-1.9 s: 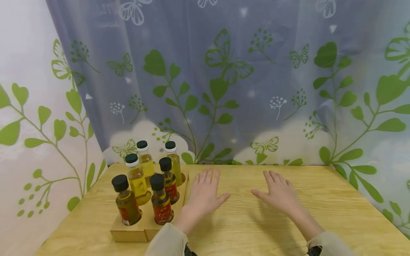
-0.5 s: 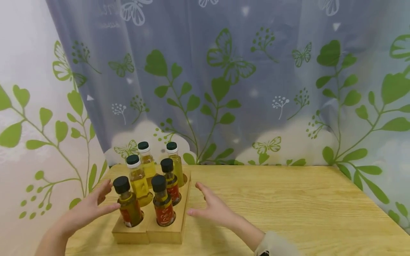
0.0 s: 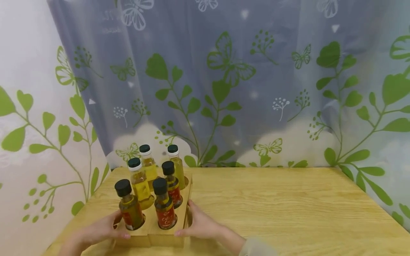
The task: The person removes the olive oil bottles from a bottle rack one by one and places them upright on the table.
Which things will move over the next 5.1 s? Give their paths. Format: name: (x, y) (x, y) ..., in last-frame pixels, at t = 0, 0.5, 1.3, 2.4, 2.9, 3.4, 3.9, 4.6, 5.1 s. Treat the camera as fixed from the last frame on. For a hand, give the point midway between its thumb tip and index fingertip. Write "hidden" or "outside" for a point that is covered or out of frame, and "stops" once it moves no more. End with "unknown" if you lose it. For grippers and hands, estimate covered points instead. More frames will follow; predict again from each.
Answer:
wooden bottle rack: (154, 215) (154, 214) (155, 214) (177, 213) (194, 213) (212, 212) (219, 213) stops
yellow oil bottle with white collar: (177, 168) (177, 167) (177, 167) (198, 167) (214, 164) (228, 160) (234, 160) stops
red-label olive oil bottle with black cap: (172, 187) (173, 186) (174, 186) (196, 185) (213, 184) (228, 178) (234, 178) stops
red-label olive oil bottle with black cap: (164, 208) (164, 207) (165, 207) (189, 207) (209, 207) (228, 207) (235, 208) stops
yellow oil bottle with white collar: (149, 167) (149, 167) (151, 166) (171, 166) (187, 165) (204, 163) (209, 163) stops
yellow oil bottle with white collar: (140, 183) (139, 183) (141, 183) (164, 181) (182, 181) (199, 177) (205, 178) stops
red-label olive oil bottle with black cap: (129, 208) (130, 208) (131, 208) (156, 207) (175, 206) (194, 206) (200, 206) stops
left hand: (136, 215) (140, 215) (140, 215) (161, 213) (176, 211) (191, 210) (198, 211) (198, 212) (195, 215)
right hand: (184, 209) (182, 212) (182, 212) (204, 213) (221, 212) (239, 212) (245, 213) (247, 206) (246, 173)

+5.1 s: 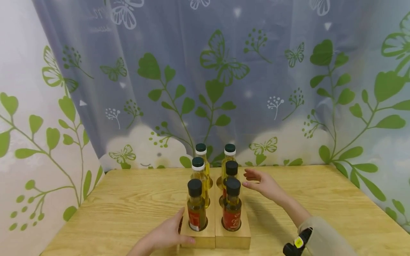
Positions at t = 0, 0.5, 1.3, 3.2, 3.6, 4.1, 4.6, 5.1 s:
yellow oil bottle with white collar: (229, 160) (228, 161) (229, 161) (296, 173) stops
right hand: (241, 173) (233, 164) (232, 166) (296, 164) (298, 165) (300, 166) (302, 174) (281, 180)

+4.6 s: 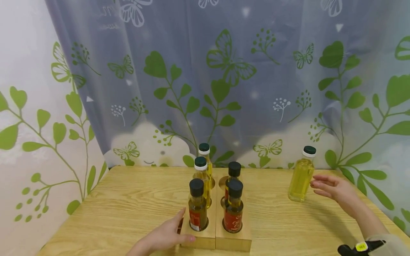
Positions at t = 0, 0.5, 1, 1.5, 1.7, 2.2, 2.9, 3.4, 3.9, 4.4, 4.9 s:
red-label olive oil bottle with black cap: (231, 180) (231, 180) (231, 180) (231, 180) (231, 180) (232, 180) (234, 178) (242, 173) (255, 176) (276, 180) (294, 187)
right hand: (307, 178) (285, 183) (261, 182) (243, 184) (238, 184) (234, 184) (233, 183) (238, 173) (252, 170) (273, 173) (290, 179)

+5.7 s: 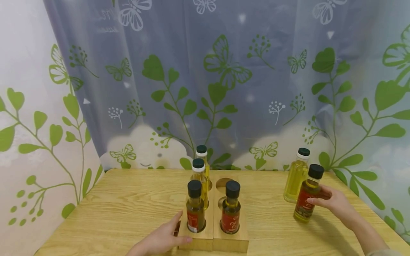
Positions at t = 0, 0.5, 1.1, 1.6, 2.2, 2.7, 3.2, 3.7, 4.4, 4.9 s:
red-label olive oil bottle with black cap: (231, 211) (231, 211) (231, 211) (231, 211) (231, 211) (231, 211) (231, 211) (229, 211) (231, 210) (234, 204)
right hand: (303, 187) (305, 189) (307, 192) (314, 200) (290, 201) (260, 197) (238, 200) (229, 205) (229, 204) (233, 195)

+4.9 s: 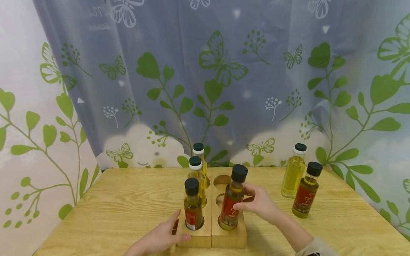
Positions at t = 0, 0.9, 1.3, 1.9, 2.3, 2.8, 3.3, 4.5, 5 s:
red-label olive oil bottle with black cap: (232, 201) (257, 190) (270, 191) (289, 200) (303, 207) (319, 209) (324, 213) stops
right hand: (231, 192) (255, 181) (267, 183) (285, 190) (299, 196) (316, 198) (321, 200) (331, 213) (304, 221)

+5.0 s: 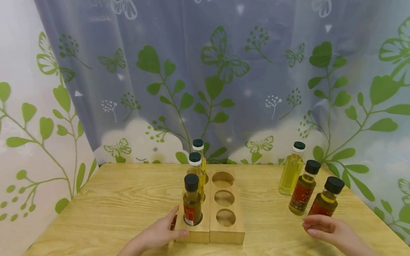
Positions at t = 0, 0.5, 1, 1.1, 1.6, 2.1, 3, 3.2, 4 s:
yellow oil bottle with white collar: (202, 159) (202, 159) (202, 159) (202, 159) (202, 159) (201, 160) (201, 160) (201, 160) (212, 153)
right hand: (300, 218) (260, 193) (237, 173) (232, 169) (214, 158) (202, 159) (200, 161) (200, 160) (211, 145)

